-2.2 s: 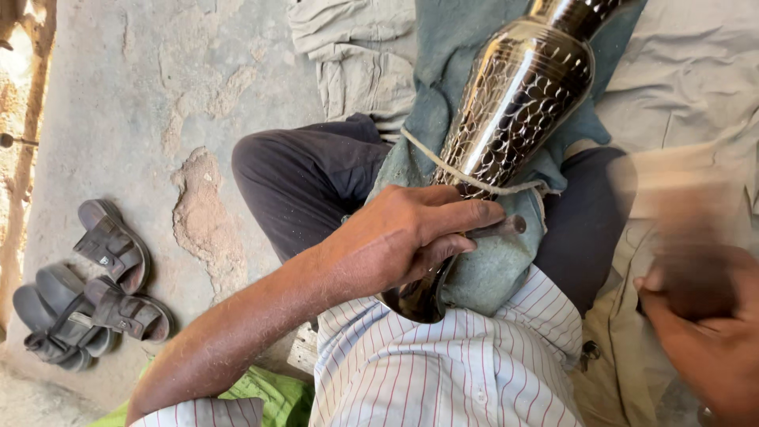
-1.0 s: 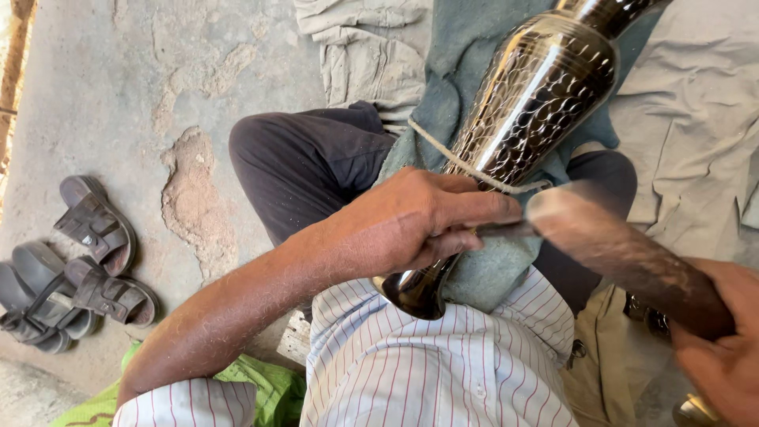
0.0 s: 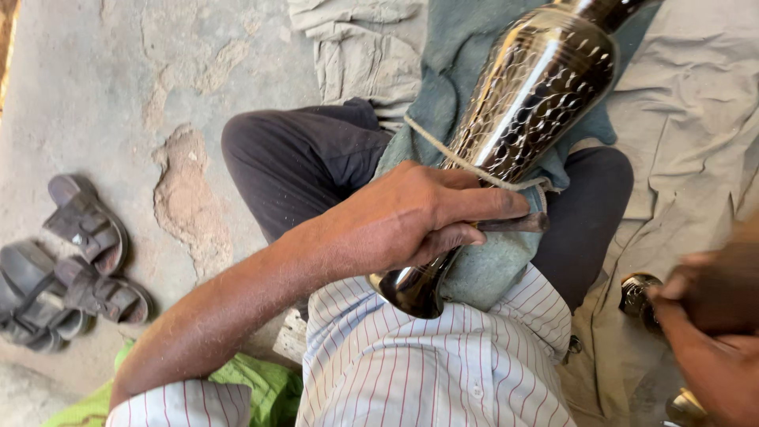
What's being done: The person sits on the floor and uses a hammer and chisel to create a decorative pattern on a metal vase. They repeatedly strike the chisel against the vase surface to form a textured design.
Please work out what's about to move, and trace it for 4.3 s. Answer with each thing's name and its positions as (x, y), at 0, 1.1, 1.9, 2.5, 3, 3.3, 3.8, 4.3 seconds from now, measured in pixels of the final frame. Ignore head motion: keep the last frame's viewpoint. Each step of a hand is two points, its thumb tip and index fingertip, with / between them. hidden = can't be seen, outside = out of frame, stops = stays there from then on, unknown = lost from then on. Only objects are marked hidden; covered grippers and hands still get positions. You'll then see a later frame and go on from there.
wooden mallet stick: (726, 285) (672, 243) (723, 270) (728, 275) (646, 243) (728, 261) (734, 281) (708, 243)
left hand: (486, 244)/(526, 207) (486, 235)/(525, 199) (498, 235)/(538, 196) (496, 234)/(533, 196) (496, 232)/(533, 194) (489, 231)/(533, 195) stops
right hand: (659, 294)/(670, 298) (660, 288)/(678, 268) (660, 286)/(675, 273) (661, 284)/(687, 255) (663, 300)/(676, 286) (668, 286)/(681, 286) (677, 293)/(689, 277) (669, 292)/(677, 285)

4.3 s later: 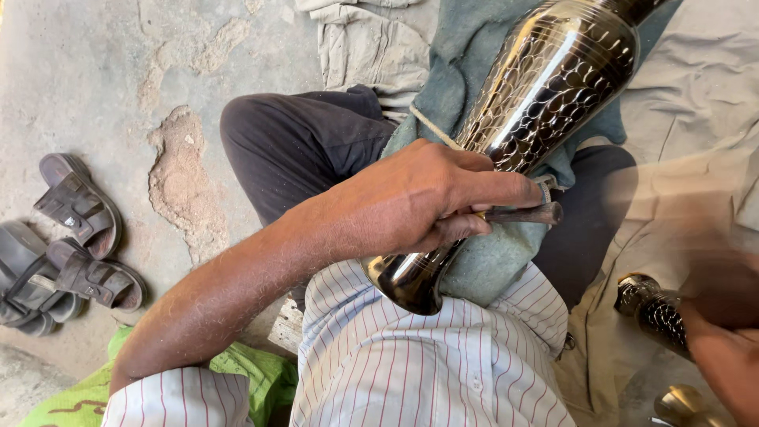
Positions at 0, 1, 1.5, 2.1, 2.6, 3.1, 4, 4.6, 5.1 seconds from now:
small metal chisel: (519, 215) (517, 213) (342, 140) (526, 197) (525, 204) (529, 202) (527, 207) (362, 164) (386, 180)
wooden mallet stick: (707, 249) (715, 238) (660, 255) (720, 310) (650, 256) (656, 246) (661, 262) (545, 289) (545, 289)
left hand: (487, 231)/(542, 195) (487, 234)/(530, 194) (395, 187)/(387, 140) (493, 224)/(522, 183) (507, 221)/(544, 178) (508, 223)/(547, 181) (501, 229)/(547, 193) (404, 187)/(389, 150) (420, 210)/(402, 179)
right hand: (665, 296)/(673, 289) (677, 284)/(687, 284) (597, 286)/(624, 261) (630, 318)/(656, 290) (648, 318)/(674, 304) (656, 295)/(684, 282) (643, 323)/(679, 309) (553, 284)/(571, 270) (458, 303)/(463, 226)

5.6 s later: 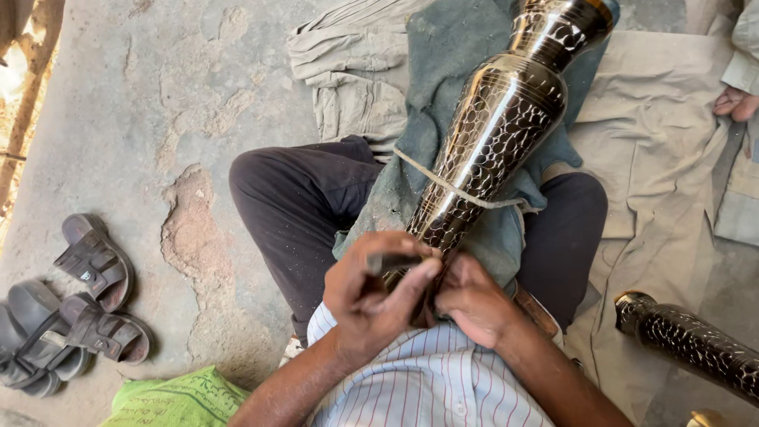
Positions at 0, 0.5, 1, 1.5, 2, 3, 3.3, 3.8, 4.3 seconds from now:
small metal chisel: (396, 261) (377, 215) (409, 190) (451, 177) (467, 179) (471, 186) (472, 187) (473, 188) (472, 207)
wooden mallet stick: (536, 313) (519, 303) (643, 344) (662, 231) (636, 160) (746, 162) (731, 143) (742, 152) (618, 230)
left hand: (427, 266)/(407, 248) (400, 230)/(382, 206) (432, 223)/(425, 192) (457, 217)/(459, 162) (462, 214)/(466, 164) (464, 216)/(466, 167) (462, 216)/(466, 169) (463, 217)/(470, 173) (471, 224)/(484, 184)
right hand: (436, 303)/(427, 264) (514, 314)/(520, 275) (658, 318)/(698, 300) (596, 270)/(625, 251) (664, 229)/(682, 226) (685, 218)/(703, 226) (690, 227)/(704, 229) (704, 256)/(712, 247) (679, 286)/(682, 249)

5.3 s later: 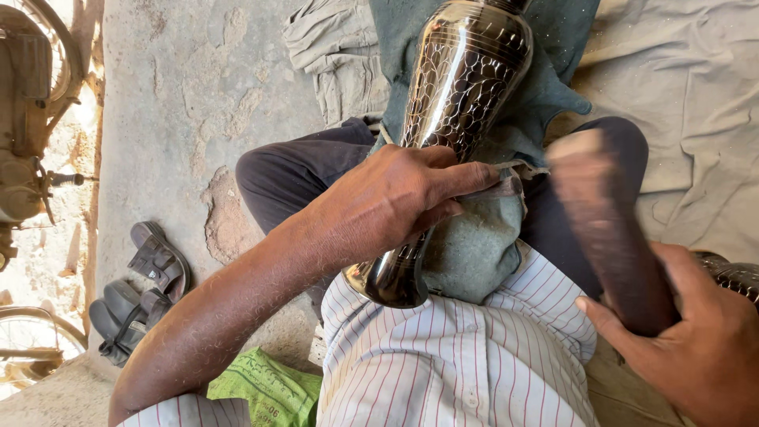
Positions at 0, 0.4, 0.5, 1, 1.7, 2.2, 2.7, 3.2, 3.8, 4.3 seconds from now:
small metal chisel: (493, 189) (497, 190) (496, 191) (498, 189) (496, 193) hidden hidden hidden (375, 170) (402, 172)
wooden mallet stick: (610, 235) (688, 219) (591, 239) (625, 229) (692, 289) (605, 275) (595, 255) (592, 262) (594, 262) (684, 237)
left hand: (461, 209)/(496, 168) (466, 209)/(498, 175) (470, 209)/(502, 174) (465, 209)/(504, 170) (462, 212)/(508, 177) (438, 317)/(463, 317) unknown
right hand: (588, 303)/(628, 257) (593, 291)/(622, 254) (590, 301)/(613, 268) (586, 299)/(615, 272) (603, 277)/(629, 273) (568, 285)/(582, 273) (560, 271)/(572, 266) (557, 267)/(571, 264) (561, 271)/(573, 261) (598, 289)/(623, 247)

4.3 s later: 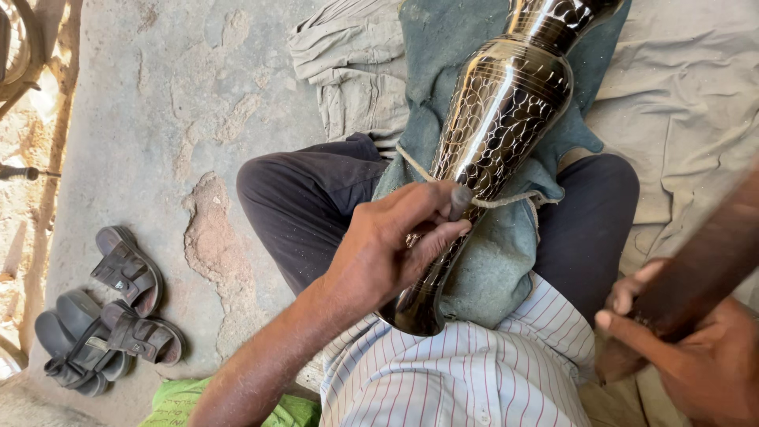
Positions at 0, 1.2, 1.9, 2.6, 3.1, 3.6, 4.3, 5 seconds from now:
small metal chisel: (458, 202) (475, 205) (480, 211) (483, 213) (486, 216) (395, 193) (424, 249) (518, 265)
wooden mallet stick: (693, 273) (630, 214) (633, 216) (678, 152) (619, 164) (699, 243) (641, 180) (611, 280)
left hand: (466, 236)/(468, 199) (469, 235)/(473, 196) (471, 239)/(480, 197) (471, 243)/(490, 199) (461, 238)/(482, 198) (387, 208)/(385, 190) (409, 268)/(413, 242) (474, 268)/(516, 251)
right hand: (613, 317)/(635, 279) (692, 266)/(708, 238) (679, 270)/(700, 235) (603, 242)/(635, 188) (605, 246)/(639, 197) (585, 273)/(619, 250) (514, 251)/(546, 232) (567, 331)/(585, 309)

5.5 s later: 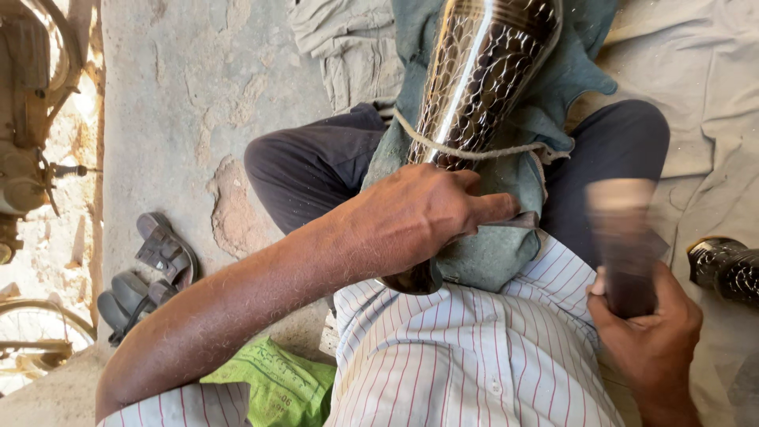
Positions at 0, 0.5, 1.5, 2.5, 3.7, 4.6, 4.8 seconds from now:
small metal chisel: (512, 221) (508, 226) (497, 237) (396, 216) (445, 191) (484, 197) (483, 203)
wooden mallet stick: (624, 247) (609, 261) (590, 277) (564, 280) (714, 279) (701, 217) (698, 216)
left hand: (484, 215)/(521, 198) (475, 206)/(526, 203) (467, 247)/(525, 227) (400, 238)/(419, 205) (428, 218)/(440, 177) (454, 220)/(487, 184) (454, 223)/(490, 183)
right hand: (596, 290)/(613, 275) (590, 300)/(605, 285) (590, 301)/(609, 295) (553, 297)/(570, 276) (628, 293)/(677, 234) (602, 289)/(631, 260) (596, 287)/(624, 263)

